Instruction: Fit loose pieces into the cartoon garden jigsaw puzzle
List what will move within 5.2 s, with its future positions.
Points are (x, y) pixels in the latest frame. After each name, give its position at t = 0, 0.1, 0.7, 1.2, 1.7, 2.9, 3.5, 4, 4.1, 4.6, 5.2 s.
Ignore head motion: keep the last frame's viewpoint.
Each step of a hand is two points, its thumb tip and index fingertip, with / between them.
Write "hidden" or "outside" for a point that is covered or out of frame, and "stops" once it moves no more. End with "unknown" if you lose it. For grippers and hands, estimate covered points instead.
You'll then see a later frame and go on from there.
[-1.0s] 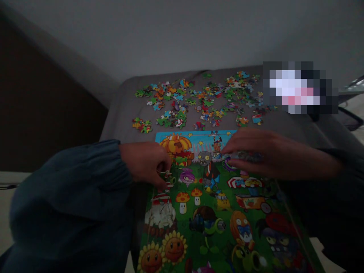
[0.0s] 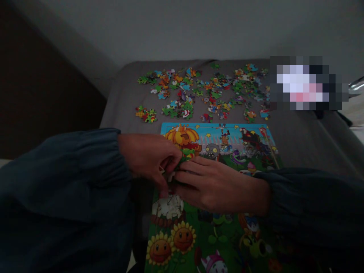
white and green puzzle piece: (169, 177) (170, 178) (172, 170) (173, 174) (175, 178) (174, 173) (169, 195) (167, 201) (167, 202) (172, 193) (171, 189)
left hand: (166, 195)/(167, 175) (169, 190)/(168, 174) (166, 173)/(169, 162) (175, 169)/(171, 166) (170, 186)/(169, 166) (171, 169)/(162, 156) (176, 161)/(171, 152) stops
right hand: (182, 195)/(177, 190) (181, 195)/(176, 190) (178, 196)/(174, 187) (183, 172)/(174, 167) (182, 183)/(184, 179) (182, 175)/(180, 176) (172, 206)/(170, 203) (173, 208)/(160, 199) (173, 206)/(161, 202) (187, 195)/(173, 199) (181, 190)/(171, 196)

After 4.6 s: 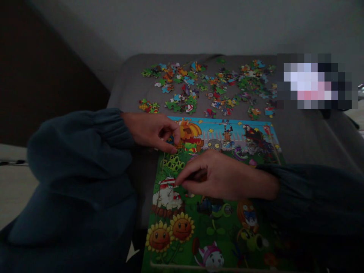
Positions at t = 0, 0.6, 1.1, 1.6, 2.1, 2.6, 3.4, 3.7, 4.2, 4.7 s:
white and green puzzle piece: (172, 184) (171, 180) (174, 177) (173, 174) (174, 174) (174, 174) hidden hidden hidden hidden
mostly white puzzle piece: hidden hidden hidden hidden (163, 147) (169, 158) (166, 198) (163, 206) (159, 208) (160, 207)
left hand: (177, 152)/(175, 146) (177, 153)/(175, 146) (177, 153)/(175, 146) (177, 152)/(175, 147) (189, 146)/(180, 143) (207, 146)/(192, 152) (196, 128)/(188, 134) stops
right hand: (187, 187)/(173, 191) (181, 182)/(171, 187) (189, 179)/(180, 186) (185, 180)/(178, 180) (179, 181)/(183, 180) (184, 160)/(183, 162) (177, 216)/(173, 208) (177, 225)/(168, 215) (174, 224)/(173, 215) (178, 224)/(172, 216)

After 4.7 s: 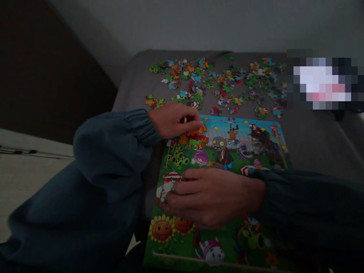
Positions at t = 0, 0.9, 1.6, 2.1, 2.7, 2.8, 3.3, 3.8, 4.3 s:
mostly white puzzle piece: (163, 199) (164, 196) (163, 189) (163, 189) hidden hidden hidden hidden hidden
left hand: (202, 125)/(195, 130) (201, 124)/(195, 129) (179, 89)/(177, 90) (193, 104)/(188, 99) (189, 101)/(188, 99) (192, 106)/(192, 108) (174, 88)/(171, 88) (151, 64)/(150, 61) (165, 83)/(159, 80)
right hand: (181, 216)/(175, 209) (188, 220)/(166, 207) (289, 86)/(272, 82) (258, 110)/(244, 111) (236, 122)/(227, 111) (234, 124)/(227, 109) (235, 125)/(228, 111) (236, 122)/(228, 113) (237, 121)/(228, 113)

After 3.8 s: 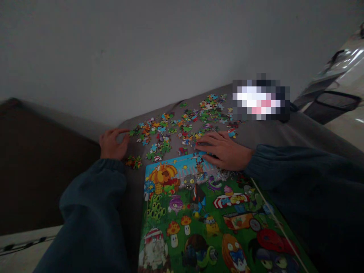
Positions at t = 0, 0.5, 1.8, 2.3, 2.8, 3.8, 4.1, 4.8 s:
pink and white puzzle piece: hidden hidden hidden (147, 118) (139, 116) hidden hidden hidden
green puzzle piece: hidden hidden hidden hidden hidden (145, 121) (174, 168) (175, 164)
left hand: (128, 134)/(128, 131) (142, 141)/(139, 140) (152, 119)/(149, 116) (151, 120)/(149, 118) (143, 113)/(140, 112) (148, 126)/(144, 124) (169, 169)/(171, 164) (172, 164)/(173, 155)
right hand: (202, 157)/(195, 149) (203, 156)/(195, 150) (201, 154)/(194, 148) (201, 155)/(193, 149) (201, 155)/(194, 148) (202, 155)/(194, 148) (201, 155)/(194, 146) (191, 129)/(185, 122)

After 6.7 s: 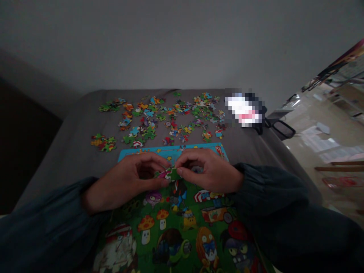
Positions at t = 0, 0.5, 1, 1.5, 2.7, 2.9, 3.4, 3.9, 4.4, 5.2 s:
pink and white puzzle piece: (165, 174) (164, 173) (165, 175) (166, 183) (169, 175) stops
green puzzle piece: (174, 174) (170, 175) (166, 185) (169, 189) (166, 191) (166, 192) (165, 197) (166, 191) (164, 197) (165, 198)
left hand: (172, 183)/(168, 172) (171, 176)/(168, 165) (171, 185)/(163, 167) (170, 178)/(168, 153) (167, 176)/(169, 165) (168, 177)/(169, 170) (169, 175)/(167, 172) (169, 173)/(168, 163) (170, 174)/(169, 165) (171, 172)/(165, 168)
right hand: (178, 172)/(177, 174) (173, 173)/(171, 174) (172, 186)/(170, 188) (174, 187)/(170, 188) (172, 192)/(168, 194) (172, 193)/(168, 195) (173, 195)/(167, 198) (172, 191)/(168, 194) (172, 194)/(167, 195) (172, 196)/(167, 198)

